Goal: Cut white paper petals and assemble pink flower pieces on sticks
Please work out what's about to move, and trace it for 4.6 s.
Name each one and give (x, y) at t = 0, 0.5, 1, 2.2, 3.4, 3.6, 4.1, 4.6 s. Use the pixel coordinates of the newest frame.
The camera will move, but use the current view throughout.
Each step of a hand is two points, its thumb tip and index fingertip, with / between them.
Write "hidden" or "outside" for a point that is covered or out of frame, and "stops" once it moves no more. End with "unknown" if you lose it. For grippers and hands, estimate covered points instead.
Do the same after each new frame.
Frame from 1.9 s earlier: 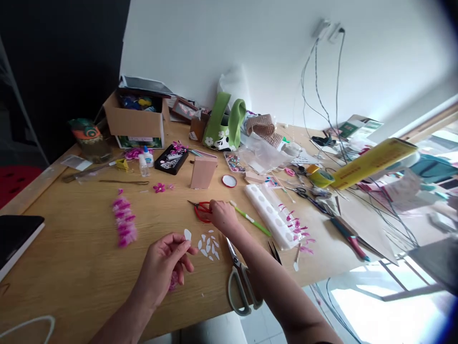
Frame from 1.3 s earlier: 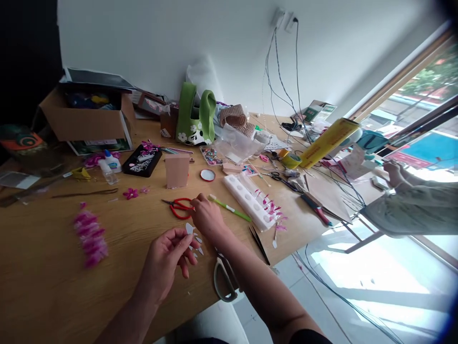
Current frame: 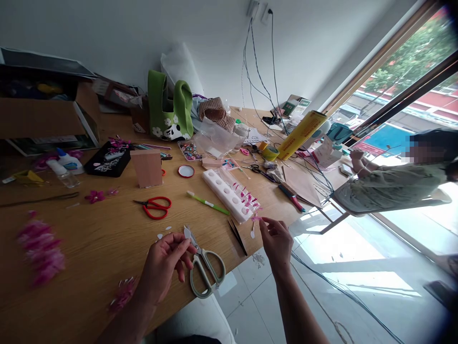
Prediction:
white paper petal: (187, 233) (188, 234) (189, 234) hidden hidden hidden hidden (202, 219)
pink flower piece on a stick: hidden hidden hidden hidden (249, 205) (249, 205) (248, 199) (219, 217)
left hand: (195, 241)/(190, 244) (194, 241)/(190, 245) (197, 241)/(192, 245) (233, 226)/(238, 224) (234, 227)/(240, 223) (234, 227)/(241, 220) (233, 227)/(240, 221) (203, 226)/(203, 230)
right hand: (260, 219)/(261, 219) (258, 218)/(258, 219) (258, 218)/(258, 221) (264, 194)/(265, 200) (240, 207)/(245, 210) (244, 208)/(246, 210) (247, 201)/(250, 205) (244, 222)/(247, 225)

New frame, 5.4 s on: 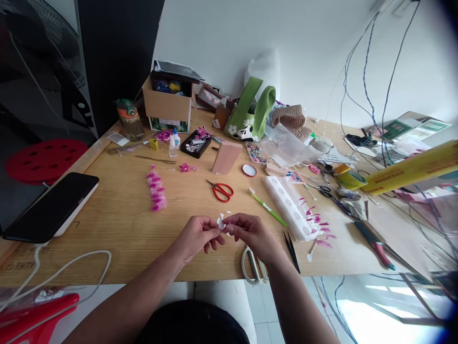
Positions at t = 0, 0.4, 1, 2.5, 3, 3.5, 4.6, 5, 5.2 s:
white paper petal: (220, 223) (218, 227) (218, 230) (240, 220) (247, 219) (247, 216) hidden hidden hidden
pink flower piece on a stick: (228, 226) (225, 230) (225, 231) (260, 230) (268, 227) (285, 229) (258, 237) (250, 240) (249, 242)
left hand: (226, 231)/(222, 234) (222, 234)/(220, 237) (221, 237)/(220, 240) (246, 224)/(239, 230) (254, 223)/(246, 227) (251, 221)/(245, 226) (260, 251)/(252, 249) (258, 254)/(254, 252) (260, 253)/(253, 253)
right hand: (225, 227)/(222, 225) (222, 228)/(224, 227) (221, 231)/(222, 227) (247, 230)/(249, 235) (247, 230)/(246, 235) (259, 229)/(257, 234) (250, 255)/(252, 263) (253, 262)/(255, 269) (252, 262)/(258, 272)

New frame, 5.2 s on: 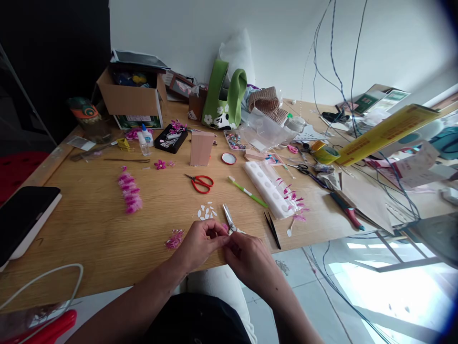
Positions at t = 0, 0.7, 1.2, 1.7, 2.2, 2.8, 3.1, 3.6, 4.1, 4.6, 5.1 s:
pink flower piece on a stick: (225, 228) (207, 217) (206, 215) (214, 215) (218, 221) (236, 230) (233, 227) (230, 225) (250, 231) (265, 237) (276, 235)
large white-handled scissors: (231, 226) (234, 236) (259, 250) (240, 291) (241, 283) (256, 298) (261, 269) (242, 230) (248, 227) stops
left hand: (234, 238)/(228, 238) (218, 221)/(211, 222) (219, 219)/(213, 219) (231, 221)/(225, 221) (234, 227)/(228, 227) (252, 239)/(244, 240) (247, 236)/(240, 238) (237, 235)/(231, 239) (248, 242)/(245, 246) (257, 247)/(255, 251) (266, 245)/(264, 249)
right hand: (230, 247)/(235, 256) (239, 248)/(242, 247) (250, 256)/(249, 257) (235, 285)/(232, 297) (235, 273)/(233, 285) (251, 286)/(248, 307) (253, 267)/(262, 279) (248, 232)/(249, 238) (243, 237)/(246, 242) (256, 245)/(260, 251) (264, 243)/(265, 250)

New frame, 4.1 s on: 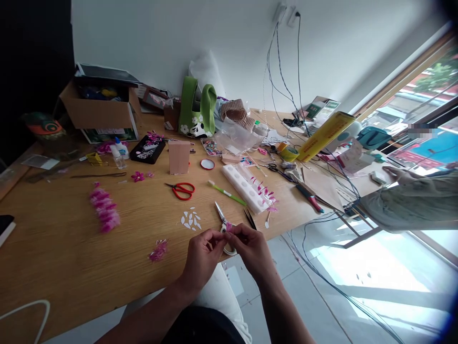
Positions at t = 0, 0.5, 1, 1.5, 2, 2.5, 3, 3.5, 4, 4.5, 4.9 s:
pink flower piece on a stick: (230, 227) (243, 231) (251, 228) (279, 212) (288, 199) (269, 199) (267, 199) stops
left hand: (229, 237)/(227, 242) (238, 241)/(237, 245) (245, 238)/(244, 242) (244, 233)/(245, 235) (241, 231)/(244, 234) (248, 202)/(253, 200) (249, 203)/(252, 202) stops
right hand: (224, 233)/(227, 239) (236, 239)/(240, 244) (243, 236)/(245, 242) (269, 210)/(268, 212) (278, 194)/(278, 198) (264, 196)/(262, 199) (261, 198)/(261, 201) stops

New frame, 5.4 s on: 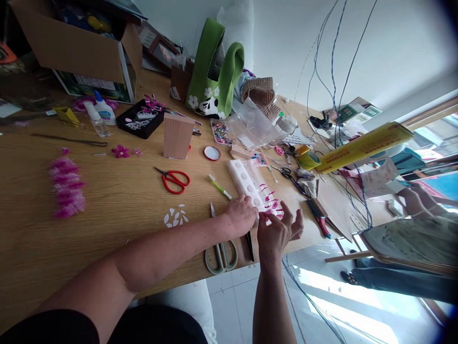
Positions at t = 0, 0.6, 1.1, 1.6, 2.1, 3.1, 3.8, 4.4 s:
pink flower piece on a stick: (270, 214) (278, 223) stops
black tweezers: (250, 246) (250, 246) (250, 246) (250, 240) (228, 251) (42, 286) (70, 283) (74, 281)
left hand: (252, 213)/(253, 214) (251, 218)/(254, 214) (246, 215)/(254, 208) (204, 244)/(220, 230) (124, 285)/(139, 264) (58, 255)/(68, 262) (51, 251)/(53, 261) (75, 259)/(85, 261)
right hand: (264, 214)/(260, 217) (271, 214)/(270, 218) (328, 245)/(307, 235) (252, 247)/(253, 247) (235, 259)/(236, 258) (109, 274)/(87, 264) (135, 273)/(116, 260) (132, 271)/(115, 261)

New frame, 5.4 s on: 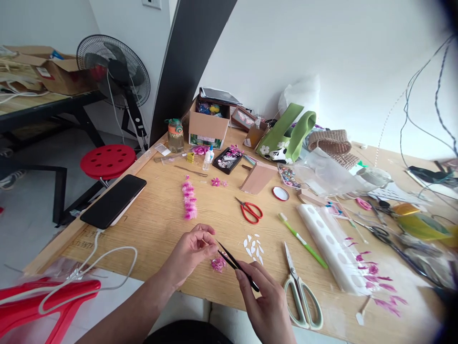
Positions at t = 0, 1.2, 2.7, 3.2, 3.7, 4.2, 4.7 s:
black tweezers: (235, 264) (211, 256) (219, 264) (256, 255) (213, 269) (227, 242) (259, 211)
left hand: (220, 246)/(217, 251) (178, 234)/(182, 243) (184, 225)/(182, 233) (182, 254)/(185, 249) (206, 257)/(207, 256) (219, 235)/(219, 226) (216, 187)/(214, 185)
right hand: (241, 274)/(232, 262) (213, 268)/(210, 265) (221, 273)/(219, 277) (253, 272)/(251, 270) (213, 279)/(210, 280) (224, 250)/(220, 254) (258, 205)/(251, 210)

